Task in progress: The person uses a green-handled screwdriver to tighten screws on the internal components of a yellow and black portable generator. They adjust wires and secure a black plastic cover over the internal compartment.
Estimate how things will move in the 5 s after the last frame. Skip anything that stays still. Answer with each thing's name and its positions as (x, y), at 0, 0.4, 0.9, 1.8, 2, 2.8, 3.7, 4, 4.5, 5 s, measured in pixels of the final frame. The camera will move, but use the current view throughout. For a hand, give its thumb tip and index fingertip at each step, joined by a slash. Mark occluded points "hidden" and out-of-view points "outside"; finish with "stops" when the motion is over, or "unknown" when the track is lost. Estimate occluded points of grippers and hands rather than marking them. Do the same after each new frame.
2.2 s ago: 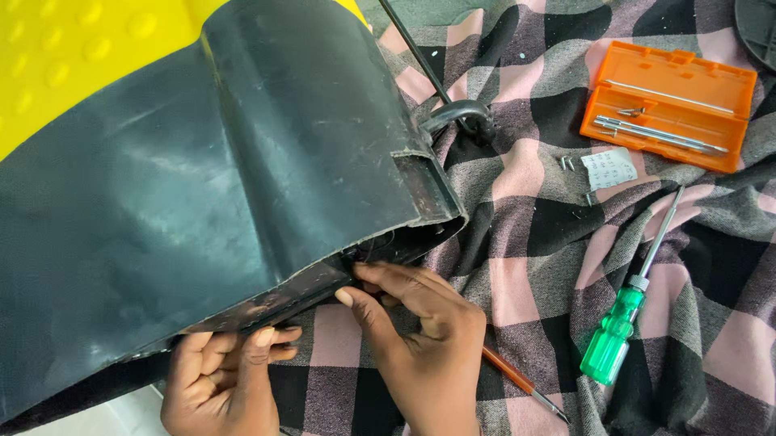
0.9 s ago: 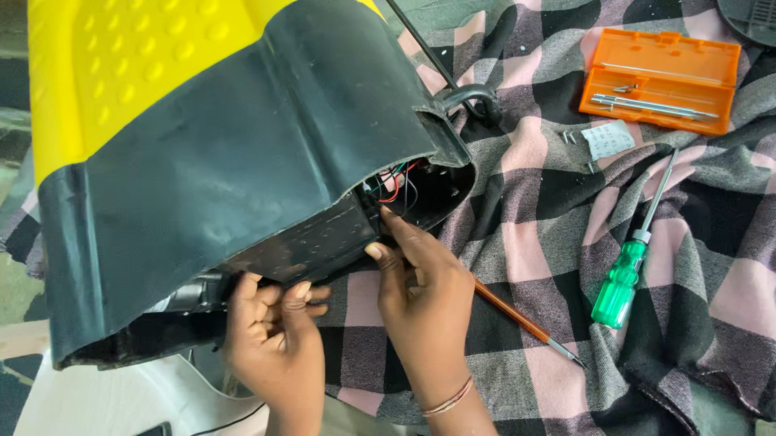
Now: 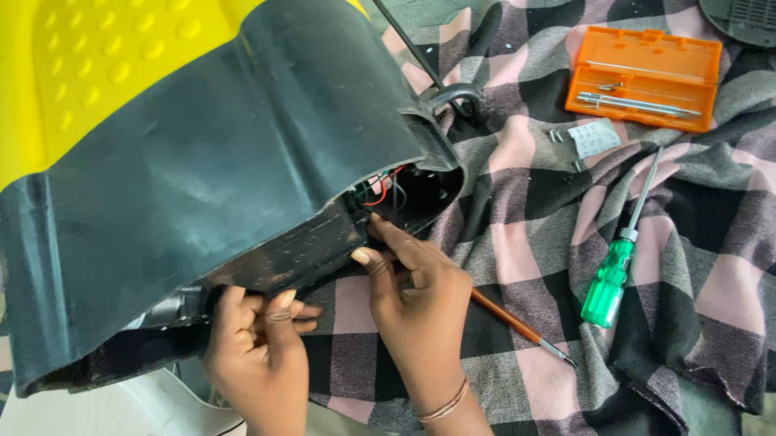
left hand: (285, 293)/(269, 275) (291, 286)/(278, 274) (290, 281)/(271, 274) (292, 282)/(271, 273) (292, 281)/(275, 276) (289, 286)/(260, 275) (331, 359)/(269, 299) (323, 359)/(260, 288) (333, 347)/(311, 300) (321, 344)/(308, 305)
right hand: (362, 249)/(377, 213) (377, 248)/(385, 242) (380, 242)/(388, 228) (370, 246)/(378, 234) (374, 247)/(376, 234) (377, 245)/(377, 242) (321, 264)/(358, 243) (324, 248)/(366, 238) (316, 262)/(355, 245) (305, 280)/(357, 241)

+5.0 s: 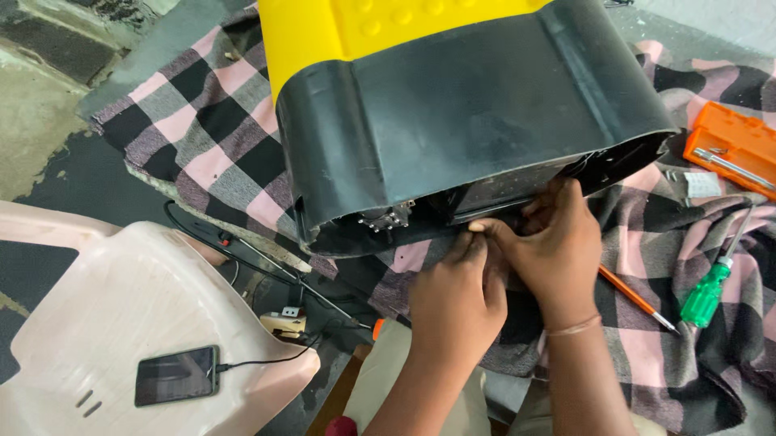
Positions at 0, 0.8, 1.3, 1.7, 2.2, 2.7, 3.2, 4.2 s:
left hand: (493, 269)/(479, 239) (481, 247)/(441, 189) (462, 235)/(455, 217) (496, 261)/(445, 219) (584, 319)/(546, 327) (569, 321)/(555, 325) (574, 322)/(561, 320) (569, 318)/(563, 301)
right hand: (476, 220)/(543, 196) (480, 207)/(536, 199) (678, 229)/(681, 225) outside outside (751, 135)/(743, 138) (727, 141)/(739, 136) (755, 130)/(742, 140)

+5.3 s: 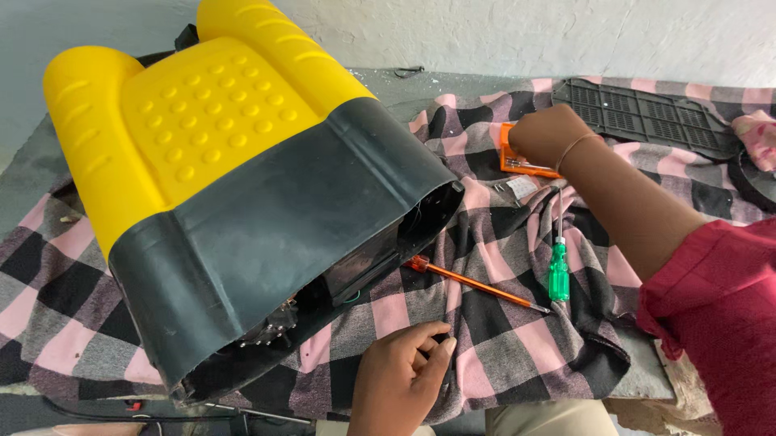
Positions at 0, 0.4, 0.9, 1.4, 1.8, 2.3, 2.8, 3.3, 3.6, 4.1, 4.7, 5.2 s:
left hand: (449, 342)/(444, 331) (448, 342)/(443, 329) (434, 342)/(434, 325) (365, 314)/(375, 292) (357, 317)/(360, 296) (349, 317)/(358, 293) (351, 324)/(357, 300) (349, 329)/(357, 305) stops
right hand: (529, 151)/(532, 151) (517, 152)/(517, 153) (541, 153)/(546, 151) (383, 334)/(385, 316) (424, 294)/(408, 278) (410, 256)/(414, 247) (415, 249)/(408, 240) (421, 246)/(421, 237) (418, 243)/(418, 239) (415, 244)/(414, 238) (413, 242)/(415, 238) (417, 249)/(414, 242)

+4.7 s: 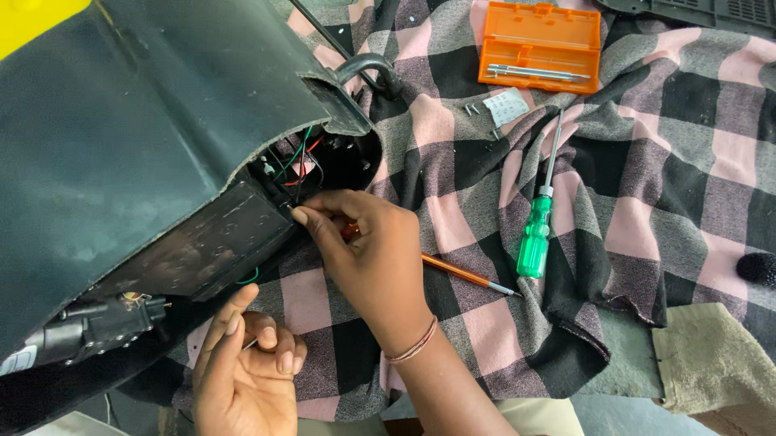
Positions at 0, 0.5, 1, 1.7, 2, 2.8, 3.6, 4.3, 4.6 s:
small silver screw: (250, 344) (249, 345) (245, 347) (247, 344) (252, 341) hidden (147, 409) (92, 327) (80, 336)
left hand: (229, 324)/(252, 290) (230, 324)/(252, 288) (227, 328)/(246, 280) (229, 324)/(248, 277) (233, 323)/(250, 279) (200, 347)/(177, 283) (194, 395)/(128, 302) (147, 347)/(166, 299) (167, 350)/(183, 296)
right hand: (298, 213)/(310, 204) (301, 225)/(301, 212) (304, 220)/(307, 208) (301, 213)/(314, 209) (296, 216)/(309, 209) (170, 372)/(169, 353) (186, 406)/(152, 399) (127, 362)/(99, 338) (115, 364)/(80, 341)

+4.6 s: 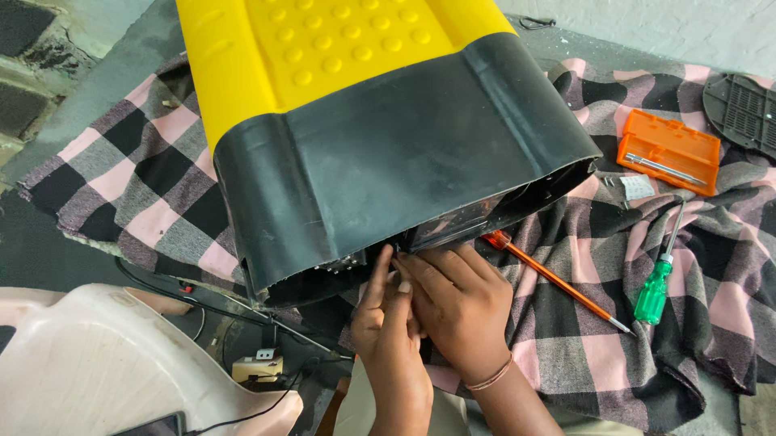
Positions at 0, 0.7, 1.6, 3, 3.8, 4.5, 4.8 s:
green-handled screwdriver: (660, 275) (660, 275) (660, 275) (660, 275) (510, 388) (450, 352) (449, 352)
left hand: (402, 285)/(392, 255) (422, 281)/(395, 243) (420, 284)/(393, 245) (416, 287)/(392, 252) (387, 314)/(410, 285) (410, 273)/(435, 273) (411, 273)/(433, 263)
right hand: (407, 277)/(404, 252) (415, 280)/(405, 250) (404, 256)/(425, 259) (586, 283)/(596, 271) (532, 433)/(545, 388) (452, 375)/(465, 338) (452, 378)/(467, 340)

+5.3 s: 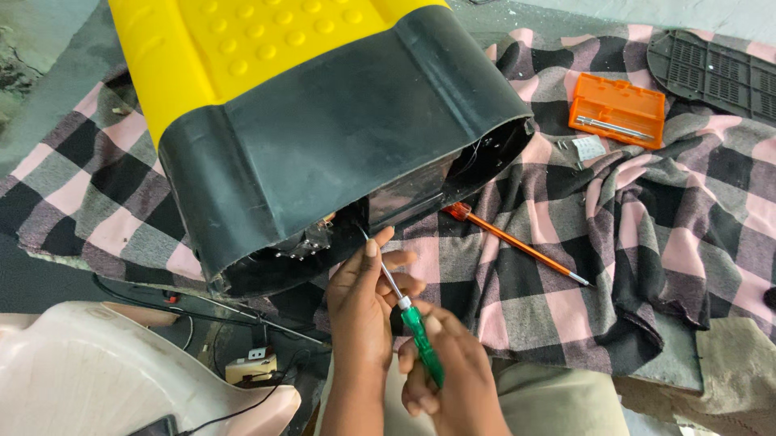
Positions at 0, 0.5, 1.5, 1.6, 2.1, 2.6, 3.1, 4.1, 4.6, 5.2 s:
green-handled screwdriver: (413, 322) (410, 324) (399, 327) (403, 320) (406, 330) (422, 315) (401, 321) (399, 321) (392, 322) (401, 316)
left hand: (370, 246)/(391, 234) (371, 249)/(385, 249) (361, 252)/(376, 252) (361, 254)/(377, 249) (369, 249)/(378, 254) (366, 247)/(348, 226) (367, 246)/(340, 217) (361, 249)/(352, 230) (362, 245)/(338, 213) (362, 240)/(337, 218)
right hand: (433, 326)/(414, 317) (410, 379)/(426, 335) (432, 348)/(390, 373) (441, 342)/(396, 369) (416, 362)/(412, 330) (433, 337)/(420, 315) (411, 340)/(396, 334) (426, 344)/(392, 338) (426, 346)/(387, 348) (406, 354)/(414, 320)

